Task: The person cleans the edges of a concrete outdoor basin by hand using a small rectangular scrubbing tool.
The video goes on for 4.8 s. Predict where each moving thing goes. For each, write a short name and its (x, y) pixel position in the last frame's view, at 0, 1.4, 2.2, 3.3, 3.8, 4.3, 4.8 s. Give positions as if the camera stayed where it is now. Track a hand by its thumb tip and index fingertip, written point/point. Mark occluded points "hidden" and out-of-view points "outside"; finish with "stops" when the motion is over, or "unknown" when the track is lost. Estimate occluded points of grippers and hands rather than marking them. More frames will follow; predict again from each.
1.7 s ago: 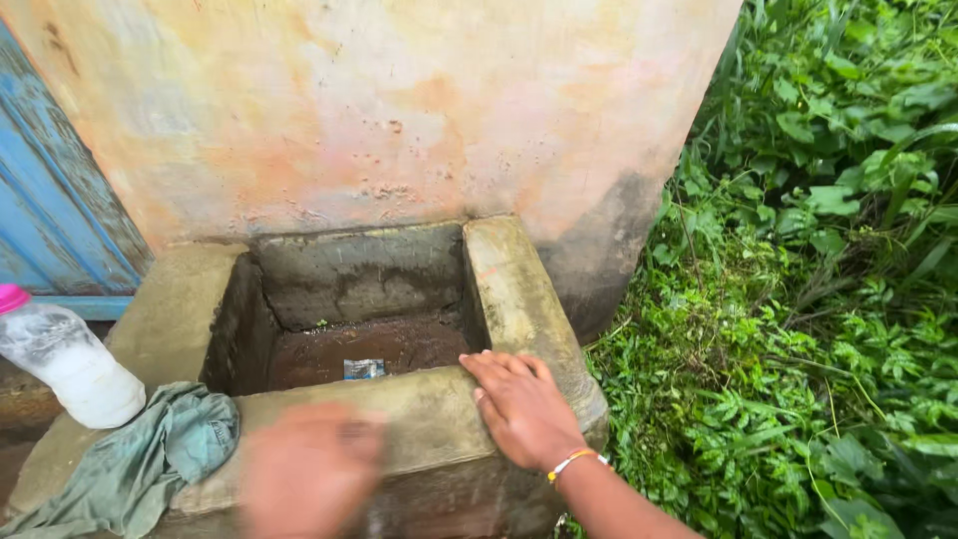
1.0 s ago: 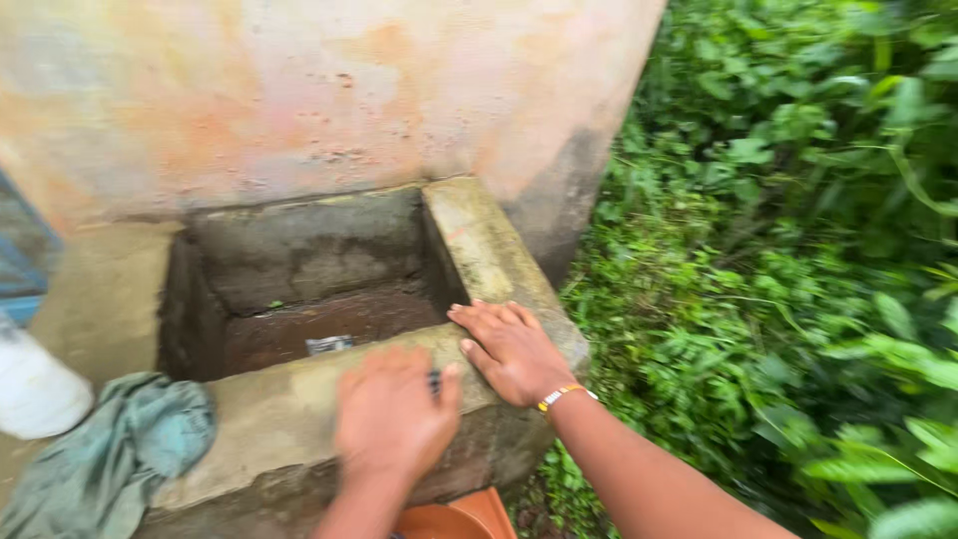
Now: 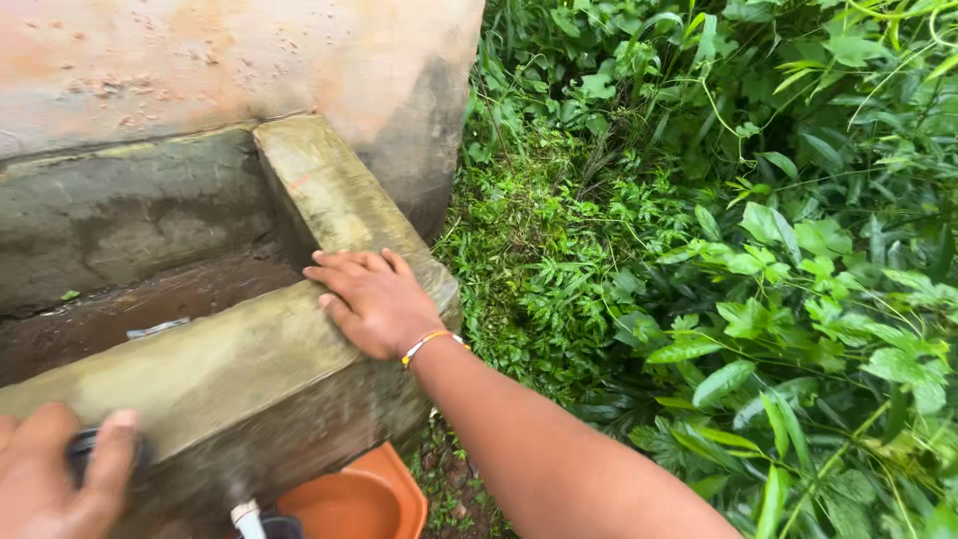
small black scrubbing brush: (93, 455) hidden (368, 321) (325, 201) (342, 175) (333, 212) (361, 242)
left hand: (165, 393)/(108, 420) (380, 283)/(341, 304) (391, 320)/(345, 293) (350, 196)/(309, 188) (368, 176)/(331, 164) (352, 205)/(312, 197) (385, 239)/(346, 231)
right hand: (331, 306)/(316, 271) (377, 263)/(357, 233) (393, 246)/(389, 220) (395, 241)/(396, 215) (396, 240)/(394, 214) (396, 248)/(392, 220) (409, 252)/(403, 224)

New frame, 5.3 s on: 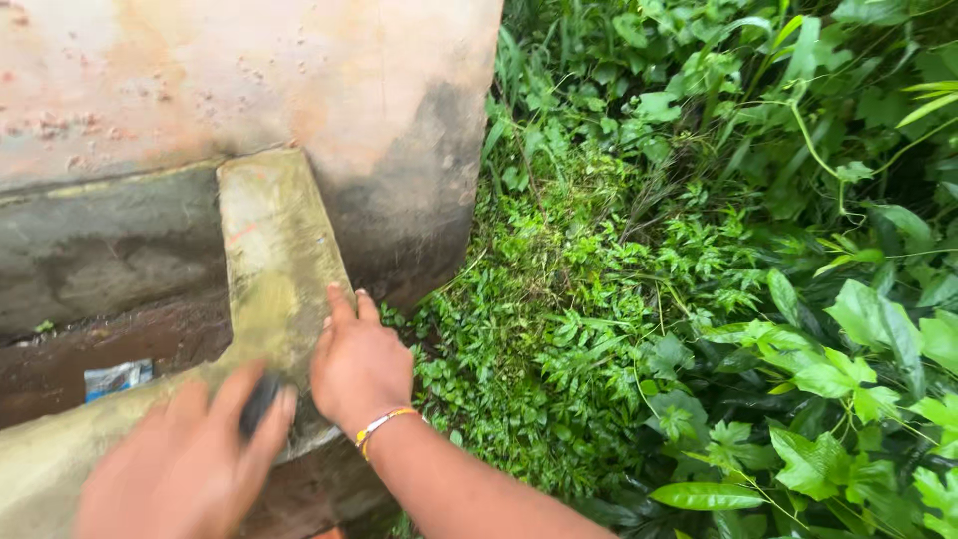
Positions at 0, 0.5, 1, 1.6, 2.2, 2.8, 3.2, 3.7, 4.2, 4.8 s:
small black scrubbing brush: (257, 406) (252, 401) (277, 346) (249, 383) (218, 401) (227, 430) (284, 284) (266, 260) (279, 256) (284, 256)
left hand: (289, 410)/(257, 361) (282, 423)/(263, 366) (296, 354)/(263, 317) (279, 379)/(238, 331) (254, 402)/(219, 350) (262, 420)/(232, 362) (309, 278)/(276, 250) (290, 262)/(258, 235) (305, 253)/(270, 230) (311, 254)/(273, 225)
right hand: (333, 325)/(342, 283) (326, 319)/(335, 282) (327, 321)/(333, 280) (318, 314)/(325, 277) (321, 314)/(329, 278) stops

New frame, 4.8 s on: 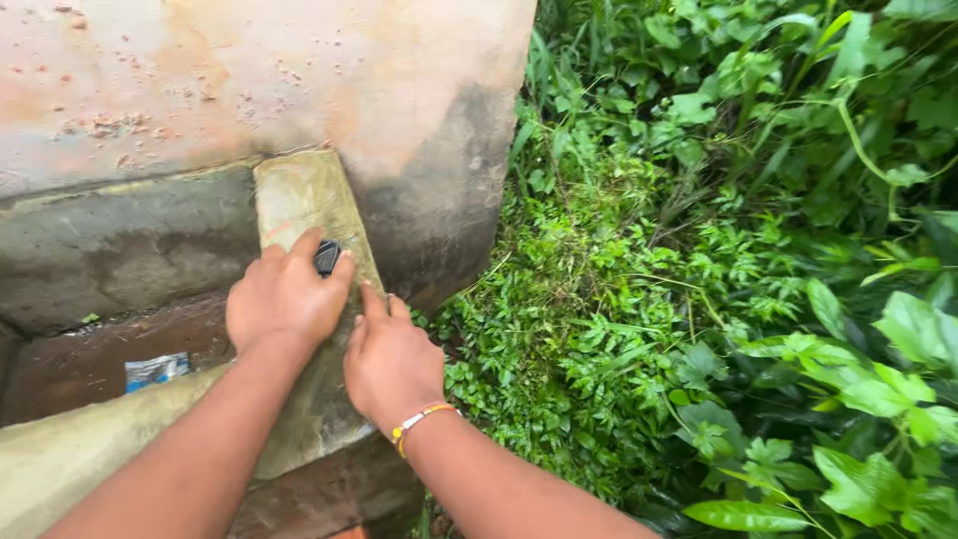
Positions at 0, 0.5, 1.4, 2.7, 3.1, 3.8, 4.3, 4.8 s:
small black scrubbing brush: (325, 259) (306, 299) (286, 221) (312, 310) (300, 252) (341, 327) (321, 347) (320, 343)
left hand: (350, 258)/(315, 229) (332, 297)/(296, 270) (315, 213)/(277, 197) (340, 306)/(304, 265) (324, 245)/(299, 232) (312, 348)/(327, 324) (278, 358)/(272, 305) (285, 372)/(271, 336)
right hand: (361, 322)/(370, 283) (359, 322)/(370, 282) (360, 310)/(371, 274) (363, 326)/(385, 283) (366, 316)/(380, 280) (299, 331)/(355, 297) (282, 375)/(328, 300) (289, 370)/(324, 299)

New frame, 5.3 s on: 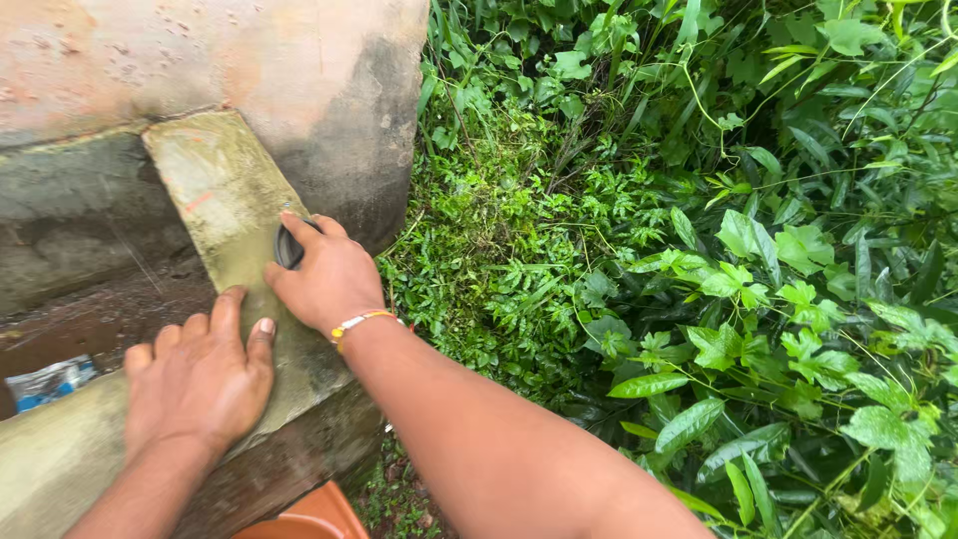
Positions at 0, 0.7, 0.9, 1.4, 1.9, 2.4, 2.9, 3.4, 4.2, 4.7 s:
small black scrubbing brush: (290, 247) (282, 267) (326, 328) (316, 312) (285, 235) (285, 214) (275, 233) (281, 309) (281, 272) (256, 280)
left hand: (262, 326)/(228, 290) (269, 329)/(234, 297) (269, 326)/(238, 295) (266, 322)/(231, 288) (269, 322)/(234, 285) (263, 321)/(233, 284) (254, 316)/(227, 280) (241, 310)/(208, 282) (254, 312)/(212, 294) (219, 295)/(189, 279)
right hand: (265, 274)/(285, 215) (262, 294)/(274, 231) (303, 364)/(317, 290) (301, 350)/(308, 277) (265, 261)/(276, 203) (264, 232)/(284, 185) (254, 261)/(267, 207) (275, 343)/(280, 286) (290, 251)/(309, 265) (220, 302)/(274, 263)

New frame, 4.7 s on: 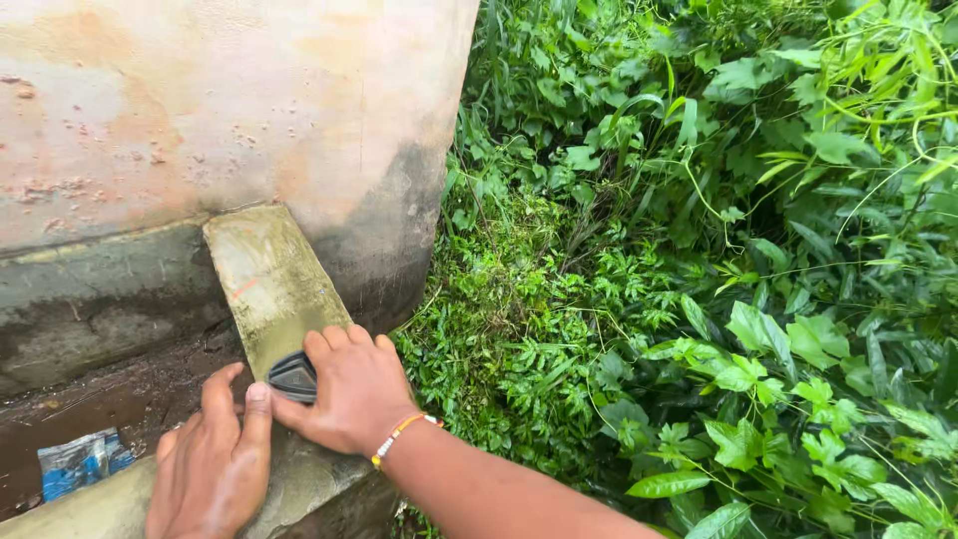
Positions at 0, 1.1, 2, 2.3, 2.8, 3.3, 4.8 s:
small black scrubbing brush: (296, 377) (273, 319) (302, 427) (298, 372) (313, 387) (298, 430) (281, 307)
left hand: (259, 388)/(230, 367) (268, 398)/(220, 368) (274, 405)/(241, 380) (259, 410)/(244, 425) (265, 406)/(258, 422) (257, 391)/(255, 404) (259, 394)/(260, 408)
right hand: (264, 400)/(313, 359) (248, 337)/(286, 311) (285, 444)/(319, 401) (273, 373)/(311, 348) (286, 401)/(329, 373) (275, 453)/(315, 413) (255, 319)/(298, 293)

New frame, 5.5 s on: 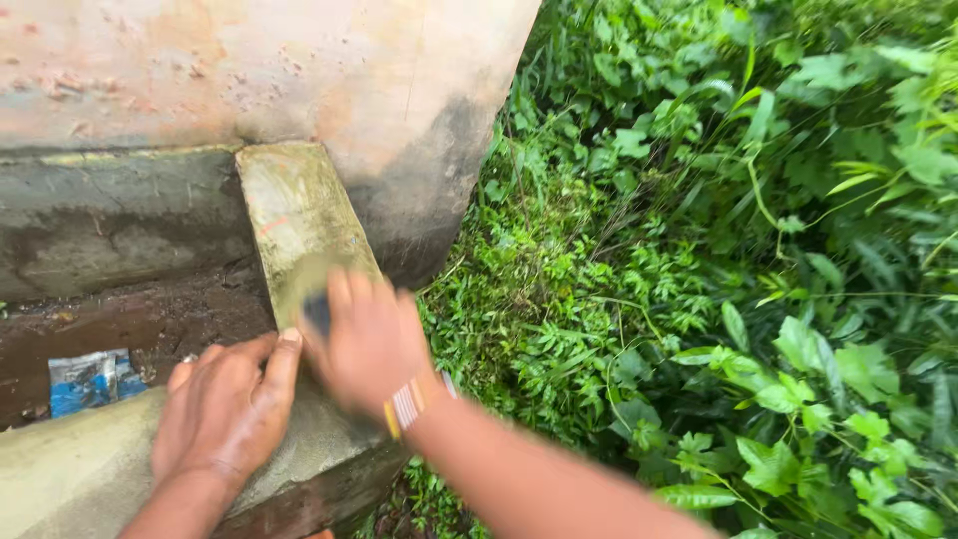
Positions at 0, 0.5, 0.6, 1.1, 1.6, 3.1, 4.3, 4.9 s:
small black scrubbing brush: (319, 316) (304, 239) (312, 318) (338, 256) (290, 240) (356, 424) (304, 430) (431, 406)
left hand: (290, 337)/(282, 339) (285, 343)/(283, 348) (287, 343)/(282, 345) (286, 344)/(271, 343) (286, 347)/(272, 349) (304, 348)/(277, 338) (307, 432)/(325, 353) (454, 438)/(447, 366)
right hand: (309, 334)/(326, 296) (279, 256)/(320, 233) (291, 331)/(326, 296) (312, 267)/(351, 248) (262, 246)/(307, 232) (328, 446)/(367, 390) (422, 339)/(407, 328) (441, 358)/(422, 339)

